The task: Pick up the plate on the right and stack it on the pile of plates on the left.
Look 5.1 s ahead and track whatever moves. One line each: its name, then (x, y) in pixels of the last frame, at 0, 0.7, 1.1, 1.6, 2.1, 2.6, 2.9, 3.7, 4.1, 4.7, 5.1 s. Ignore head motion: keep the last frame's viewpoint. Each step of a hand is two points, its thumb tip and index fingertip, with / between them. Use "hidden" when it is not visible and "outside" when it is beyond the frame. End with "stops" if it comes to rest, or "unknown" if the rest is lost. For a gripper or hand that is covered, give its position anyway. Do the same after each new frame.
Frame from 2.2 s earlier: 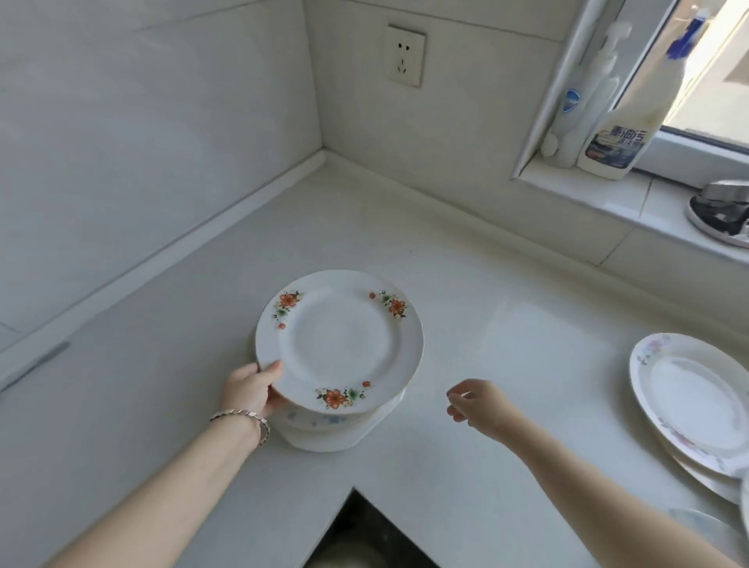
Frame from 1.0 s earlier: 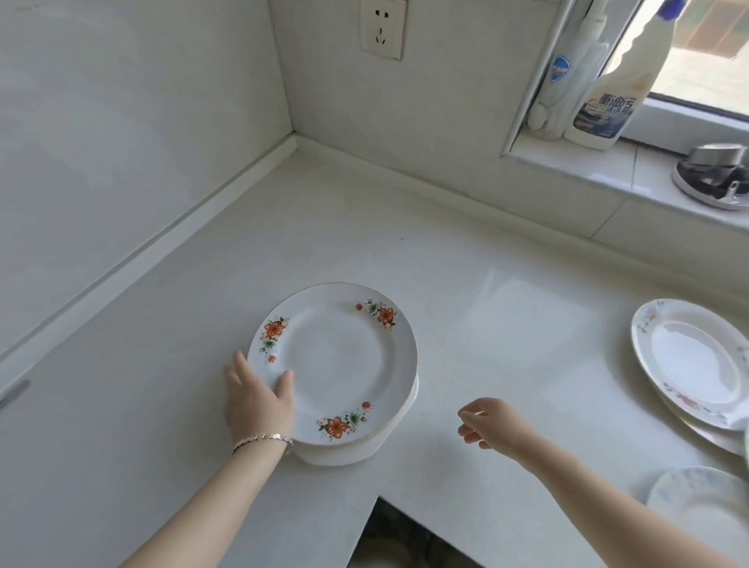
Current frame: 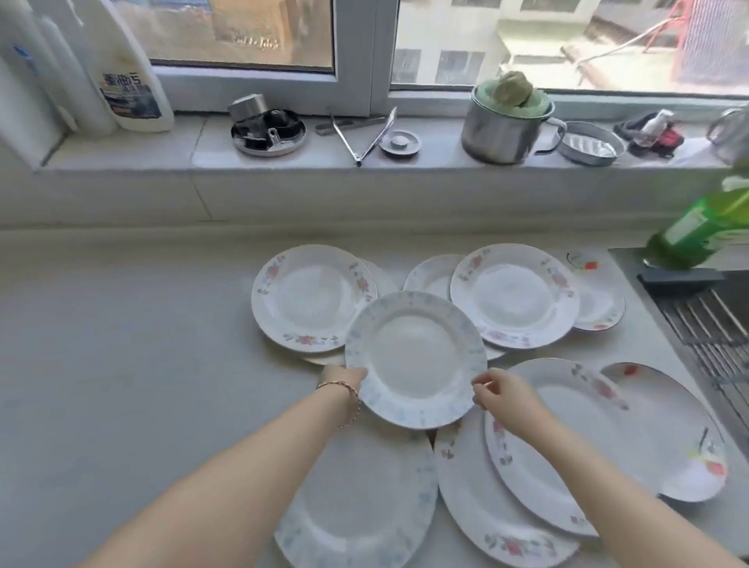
blue-patterned rim plate: (415, 358) (303, 341) outside outside outside outside outside stops
white plate with pink flowers: (314, 297) (314, 297) (314, 297) (314, 297) (314, 297) (314, 297) (314, 297) (314, 297) (317, 297) (45, 352) outside
left hand: (366, 380)/(366, 382) (234, 375)/(241, 379) outside outside outside outside outside (147, 358)/(160, 365) (134, 367)/(147, 373) outside outside
right hand: (476, 386)/(471, 388) (422, 374)/(416, 378) (174, 403)/(175, 409) (16, 452)/(8, 464) (12, 448)/(0, 464) (30, 464)/(27, 475) (43, 467)/(37, 480) (344, 321)/(366, 312) (341, 317)/(358, 321) (97, 362)/(106, 347) outside

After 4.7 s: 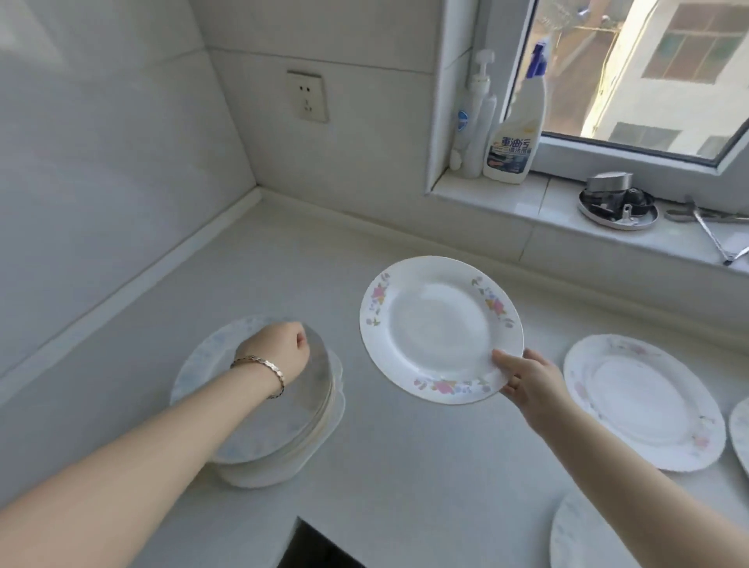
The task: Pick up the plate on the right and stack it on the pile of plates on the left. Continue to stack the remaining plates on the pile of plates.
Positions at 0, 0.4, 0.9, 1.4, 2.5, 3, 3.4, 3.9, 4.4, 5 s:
white plate with pink flowers: (441, 329) (297, 376) (268, 382) (248, 377) (248, 377) (248, 377) (248, 377) (248, 377) hidden hidden
white plate with pink flowers: (642, 402) (642, 402) (642, 402) (642, 402) (636, 396) (578, 343) (355, 331) (257, 368) (252, 380) (258, 375)
left hand: (296, 335)/(300, 342) (151, 391)/(162, 396) (162, 379)/(172, 383) (341, 366)/(346, 375) (602, 401)/(595, 393) (520, 349)/(529, 349) (299, 348)/(299, 347) (205, 393)/(205, 384) (193, 408)/(188, 435) (231, 405)/(215, 373)
right hand: (490, 357)/(491, 347) (336, 386)/(339, 375) (304, 378)/(332, 380) (470, 429)/(469, 433) outside/(733, 506) (648, 454)/(636, 456) (475, 405)/(470, 409) (405, 392)/(400, 398) (391, 398)/(390, 405) (411, 420)/(410, 427)

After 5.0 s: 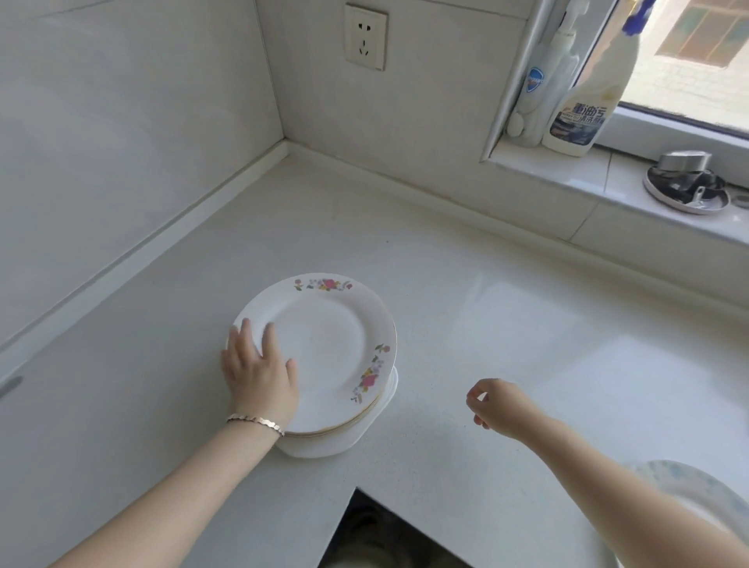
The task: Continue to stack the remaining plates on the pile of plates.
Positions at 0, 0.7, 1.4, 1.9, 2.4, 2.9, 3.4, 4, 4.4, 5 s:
blue-patterned rim plate: (691, 504) (691, 504) (699, 530) (454, 365) (331, 356) (306, 351) (302, 345) stops
left hand: (286, 377)/(267, 342) (615, 435)/(618, 443) (515, 427)/(509, 426) (267, 359)/(273, 351) (179, 348)/(193, 339) (197, 339)/(213, 334) (394, 339)/(399, 346) (730, 444)/(734, 453) outside (720, 433)/(728, 443)
right hand: (470, 396)/(467, 402) outside (736, 466)/outside (526, 315)/(535, 338) (402, 321)/(403, 337) (362, 338)/(385, 323) (484, 388)/(485, 404) outside outside outside

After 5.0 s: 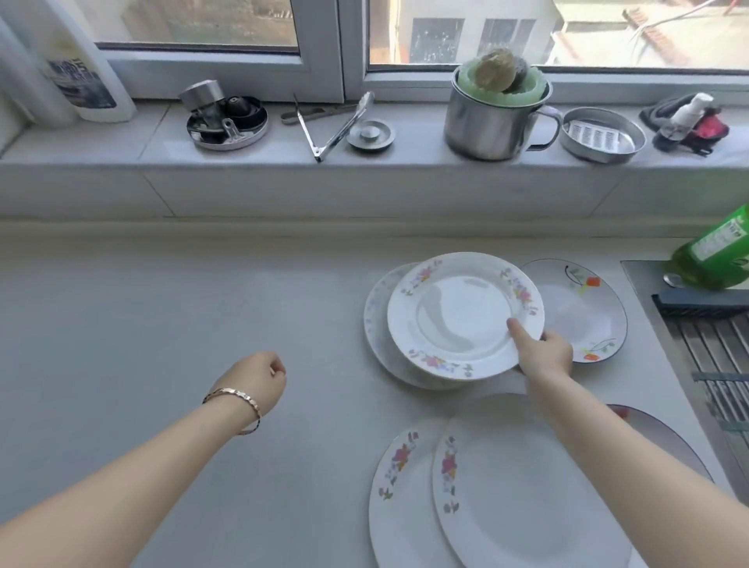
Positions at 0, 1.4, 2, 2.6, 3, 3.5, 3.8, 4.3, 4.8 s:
white plate with pink flowers: (466, 315) outside outside outside stops
white plate with pink flowers: (532, 492) (532, 492) (532, 492) (532, 492) (532, 492) (533, 505) (549, 517) (438, 446) outside
left hand: (271, 372)/(282, 377) outside outside outside (173, 429)/(181, 436) (460, 439)/(454, 426) (470, 431)/(471, 444) (345, 388)/(353, 409) outside
right hand: (510, 320)/(511, 329) outside outside outside (345, 437)/(334, 430) (619, 465)/(601, 456) (611, 449)/(601, 441) (564, 409)/(545, 396) (214, 413)/(202, 417)

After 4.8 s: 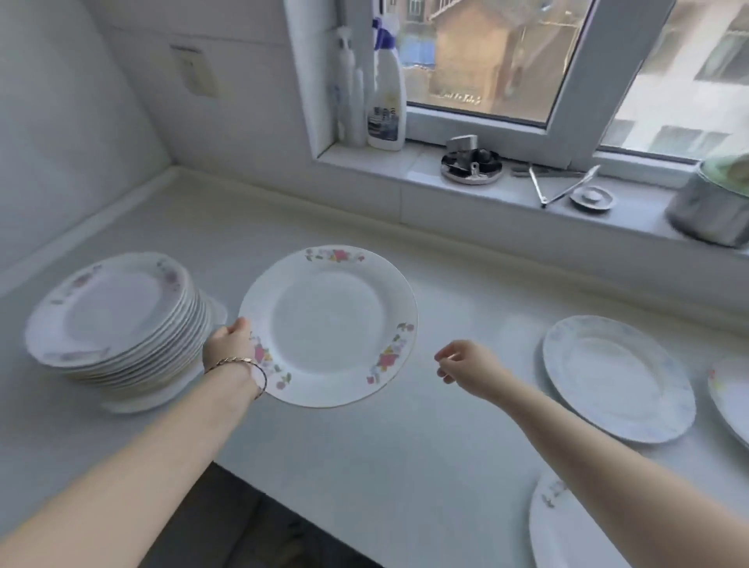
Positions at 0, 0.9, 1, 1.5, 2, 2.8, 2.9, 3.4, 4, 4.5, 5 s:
white plate with pink flowers: (326, 326) (88, 302) (87, 302) (106, 307) (67, 293) (67, 293) (67, 293) (67, 293) (67, 293) hidden hidden
blue-patterned rim plate: (617, 377) (617, 377) (617, 377) (617, 377) (617, 377) (617, 377) (616, 378) (575, 360) (251, 285) (124, 300) (128, 308)
left hand: (246, 319)/(256, 335) (43, 314)/(31, 335) (59, 311)/(30, 335) (75, 320)/(48, 316) (166, 290)/(184, 293) (479, 381)/(477, 387) (475, 381)/(473, 388) (404, 357)/(409, 366) (118, 318)/(124, 326) outside outside/(7, 349)
right hand: (446, 362)/(434, 361) (254, 320)/(248, 323) (250, 320)/(244, 323) (252, 329)/(250, 334) (302, 347)/(296, 350) (678, 434)/(671, 446) (657, 423)/(652, 431) (625, 402)/(627, 390) (294, 299)/(292, 291) (171, 300)/(164, 296) (163, 294)/(199, 284)

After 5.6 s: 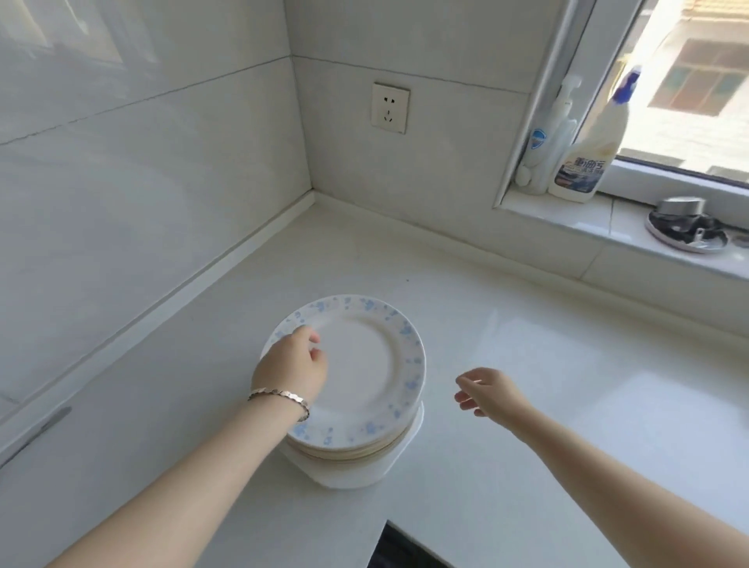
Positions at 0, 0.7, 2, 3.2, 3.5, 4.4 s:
white plate with pink flowers: outside outside (725, 446) (327, 372) (338, 370) (355, 371)
left hand: (307, 344)/(314, 333) outside (615, 417)/(647, 446) (268, 371)/(252, 413) (282, 377)/(255, 390) (598, 428)/(593, 427)
right hand: (460, 380)/(454, 385) outside outside (489, 398)/(480, 403) (496, 411)/(488, 416) (687, 494)/(665, 492)

